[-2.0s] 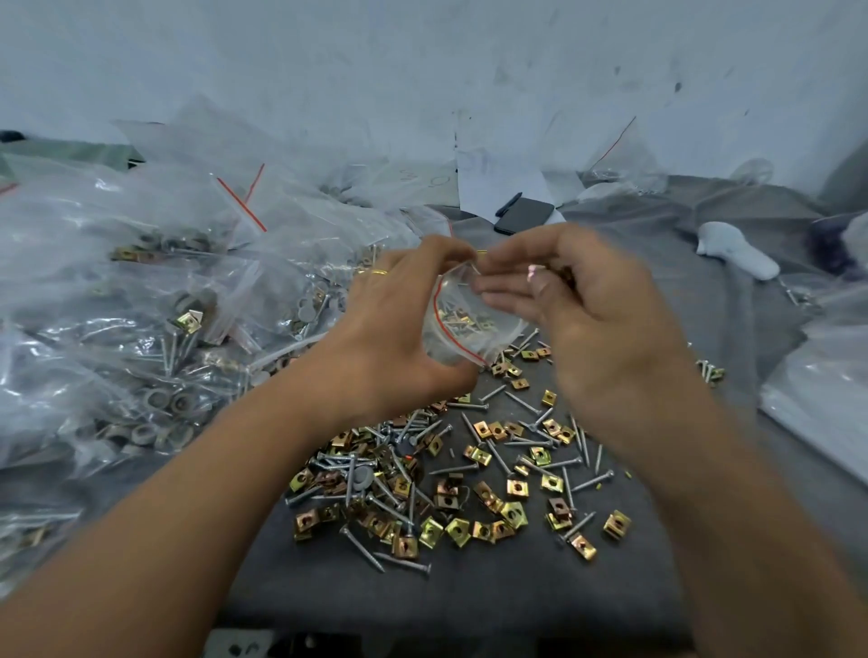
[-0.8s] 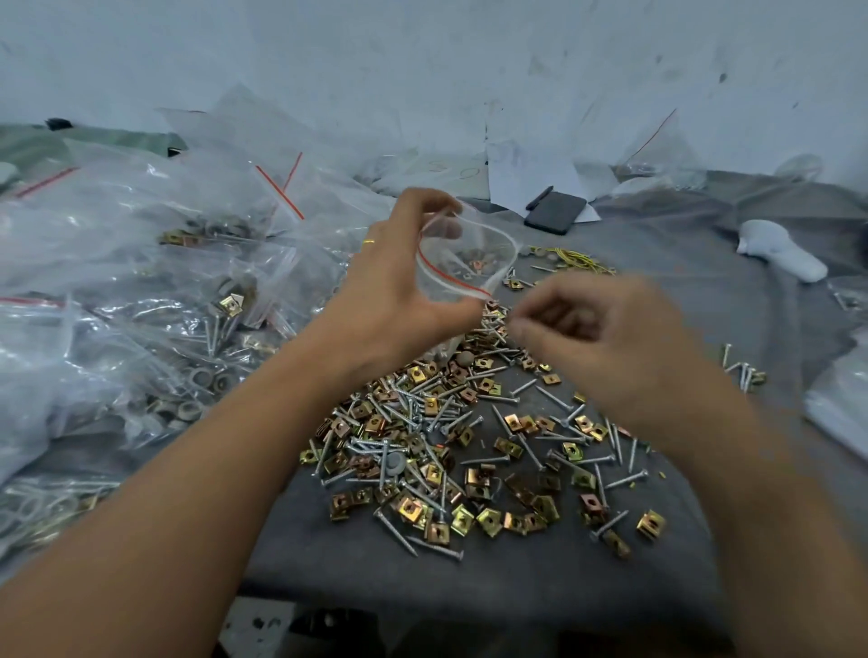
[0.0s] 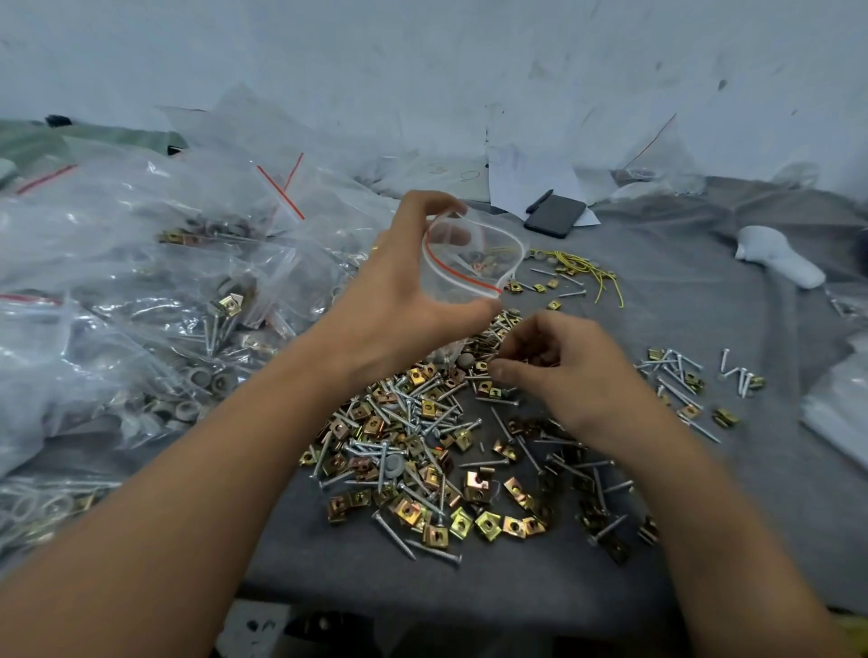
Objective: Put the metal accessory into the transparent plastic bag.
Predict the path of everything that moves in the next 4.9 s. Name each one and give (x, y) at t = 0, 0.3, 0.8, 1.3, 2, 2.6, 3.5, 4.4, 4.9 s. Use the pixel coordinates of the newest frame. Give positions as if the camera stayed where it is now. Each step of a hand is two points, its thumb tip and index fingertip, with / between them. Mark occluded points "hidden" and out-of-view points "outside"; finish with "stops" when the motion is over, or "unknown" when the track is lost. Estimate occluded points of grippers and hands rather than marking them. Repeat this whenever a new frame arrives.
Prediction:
clear zip bag with red seal: (469, 269) (467, 267) (469, 271) (499, 295) (466, 258) (463, 258) (465, 258) (506, 308) (420, 254)
brass clip nut: hidden hidden (550, 275) (541, 256) hidden hidden hidden hidden hidden
few silver screws: hidden hidden hidden hidden hidden hidden (467, 387) (528, 270) hidden
left hand: (492, 305)/(461, 216) (488, 301)/(458, 214) (491, 310)/(468, 212) (518, 345)/(507, 231) (490, 292)/(459, 206) (487, 292)/(459, 211) (485, 296)/(459, 215) (527, 349)/(516, 250) (436, 217)/(384, 168)
right hand: (483, 367)/(501, 355) (482, 382)/(486, 369) (563, 292)/(553, 269) (548, 264)/(573, 243) (501, 389)/(477, 384) (481, 383)/(480, 371) (474, 394)/(455, 381) (538, 286)/(533, 248) (585, 281)/(574, 290)

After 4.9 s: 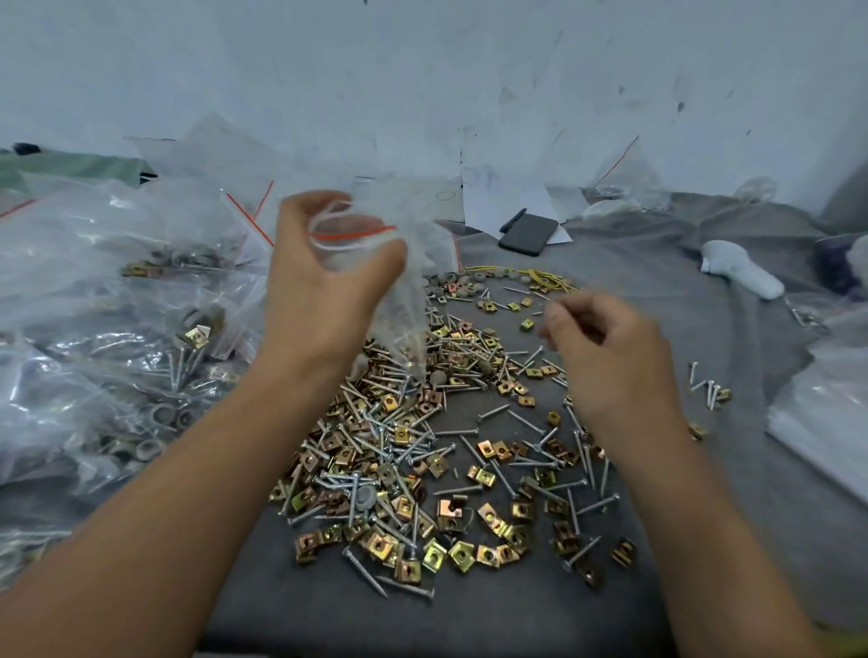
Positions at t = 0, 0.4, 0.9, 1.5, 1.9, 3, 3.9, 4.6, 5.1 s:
clear zip bag with red seal: (387, 282) (339, 277) (331, 275) (332, 279) (335, 281) (340, 280) (351, 283) (442, 281) (443, 313)
grey plastic caps: hidden hidden hidden hidden hidden hidden hidden (508, 194) (466, 280)
left hand: (401, 246)/(349, 199) (329, 197)/(287, 203) (323, 191)/(288, 191) (321, 185)/(294, 189) (322, 188)/(294, 189) (333, 185)/(307, 189) (344, 199)/(317, 196) (472, 316)/(443, 214) (488, 340)/(470, 239)
right hand: (551, 303)/(542, 311) (502, 310)/(498, 313) (467, 288)/(462, 281) (468, 289)/(463, 278) (469, 294)/(468, 281) (469, 277)/(468, 272) (470, 278)/(462, 277) (475, 219)/(487, 204) (444, 304)/(455, 281)

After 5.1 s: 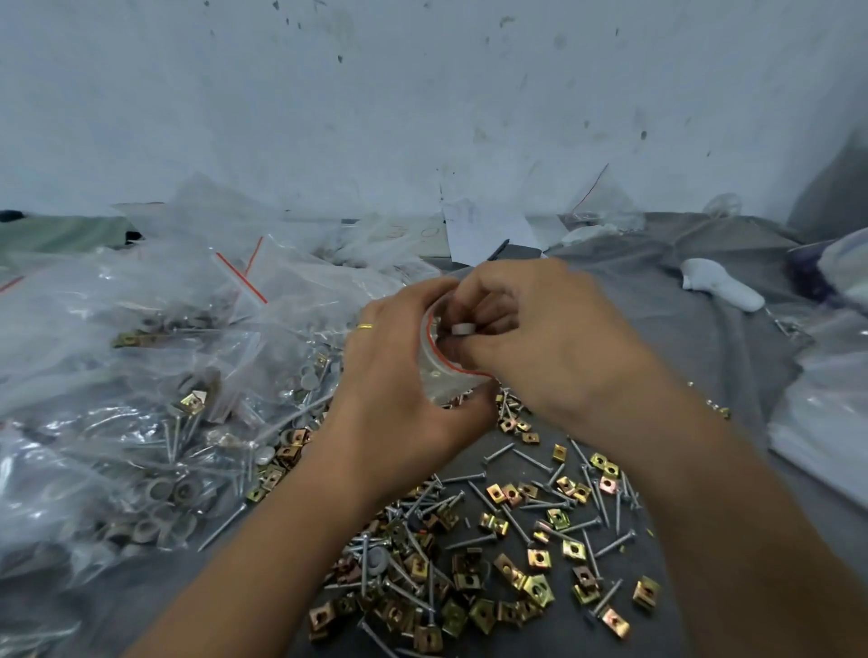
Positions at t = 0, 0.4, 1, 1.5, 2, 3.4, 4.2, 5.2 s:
clear zip bag with red seal: (442, 364) (443, 362) (399, 306) (390, 300) (396, 302) (413, 338) (430, 342) (416, 362)
left hand: (489, 388)/(463, 289) (490, 390)/(458, 292) (440, 329)/(395, 259) (427, 312)/(379, 250) (433, 317)/(388, 255) (374, 271)/(393, 283) (395, 284)/(375, 285) (422, 301)/(420, 284)
right hand: (442, 353)/(452, 330) (434, 341)/(451, 325) (533, 272)/(523, 279) (520, 303)/(504, 304) (516, 320)/(517, 314) (462, 278)/(467, 262) (492, 281)/(503, 265) (435, 302)/(452, 261)

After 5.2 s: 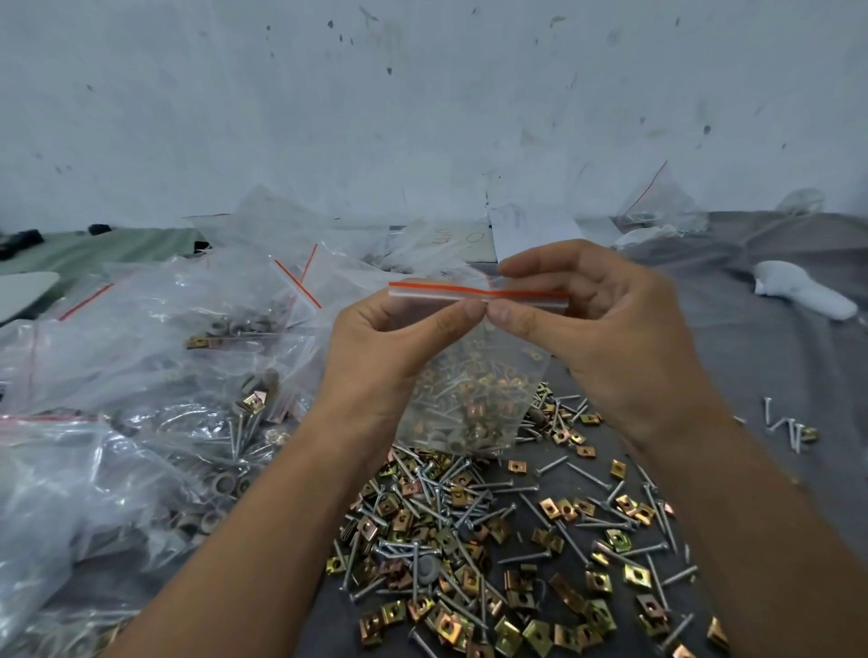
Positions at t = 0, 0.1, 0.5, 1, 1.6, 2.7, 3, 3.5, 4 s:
clear zip bag with red seal: (469, 369) (468, 369) (465, 372) (466, 367) (472, 355) (461, 388) (458, 372) (467, 378) (468, 363)
left hand: (476, 307)/(473, 290) (477, 309)/(474, 288) (479, 316)/(474, 302) (438, 291)/(456, 293) (402, 279)/(434, 285) (472, 320)/(462, 311) (449, 310)/(455, 303) (444, 313)/(451, 309) (427, 287)/(456, 301)
right hand: (490, 308)/(508, 266) (488, 308)/(509, 268) (484, 314)/(531, 289) (506, 295)/(542, 272) (542, 279)/(576, 262) (490, 301)/(507, 257) (481, 299)/(508, 260) (480, 297)/(535, 265) (532, 278)/(567, 256)

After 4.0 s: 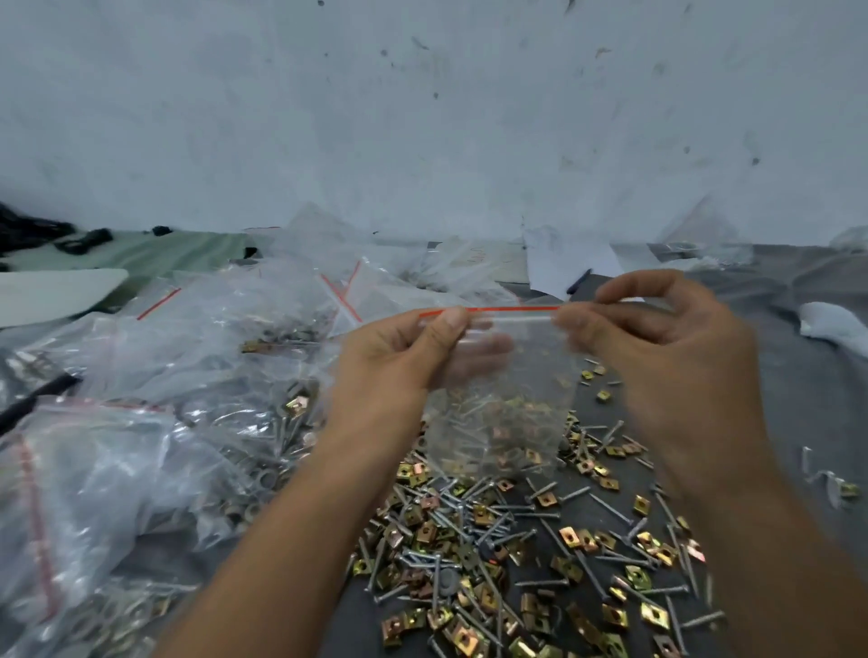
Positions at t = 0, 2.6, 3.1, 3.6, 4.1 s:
small clear zip bag with pale seal: hidden outside (617, 345) (513, 333) (507, 336)
left hand: (463, 316)/(489, 329) (470, 364)/(495, 382) (521, 315)/(564, 353) (502, 357)/(506, 363) (544, 391)/(525, 402)
right hand: (563, 315)/(599, 295) outside (694, 318)/(687, 310) (551, 352)/(559, 325) (538, 360)/(524, 372)

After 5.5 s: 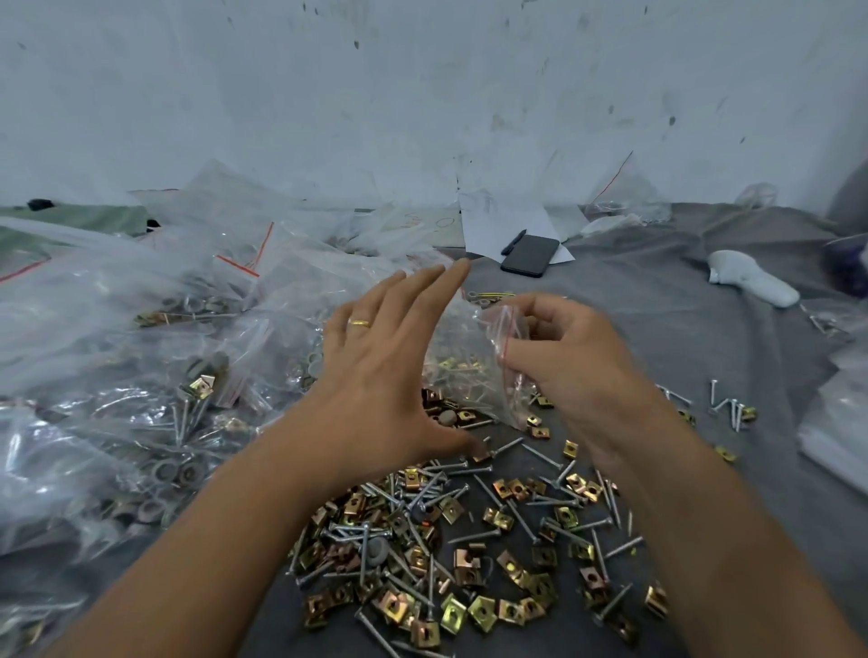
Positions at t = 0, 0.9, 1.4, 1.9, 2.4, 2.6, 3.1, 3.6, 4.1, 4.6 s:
small clear zip bag with pale seal: (475, 355) (469, 362) (365, 288) (387, 297) (397, 302) (399, 304) (400, 306) (417, 320) (440, 341) (415, 312)
few silver screws: hidden hidden hidden hidden hidden hidden (478, 425) (507, 327) (460, 327) hidden
left hand: (493, 452)/(465, 259) (503, 423)/(492, 309) (407, 316)/(368, 245) (423, 331)/(393, 261) (432, 335)/(403, 263) (437, 337)/(407, 266) (436, 335)/(404, 270) (452, 356)/(423, 278) (474, 380)/(459, 292) (444, 345)/(415, 272)
right hand: (481, 347)/(479, 325) (444, 371)/(462, 311) (479, 452)/(463, 432) (513, 421)/(502, 418) (469, 441)/(476, 411) (465, 437)/(481, 423) (474, 420)/(487, 423) (518, 347)/(512, 354) (473, 340)/(483, 348) (487, 398)/(493, 394)

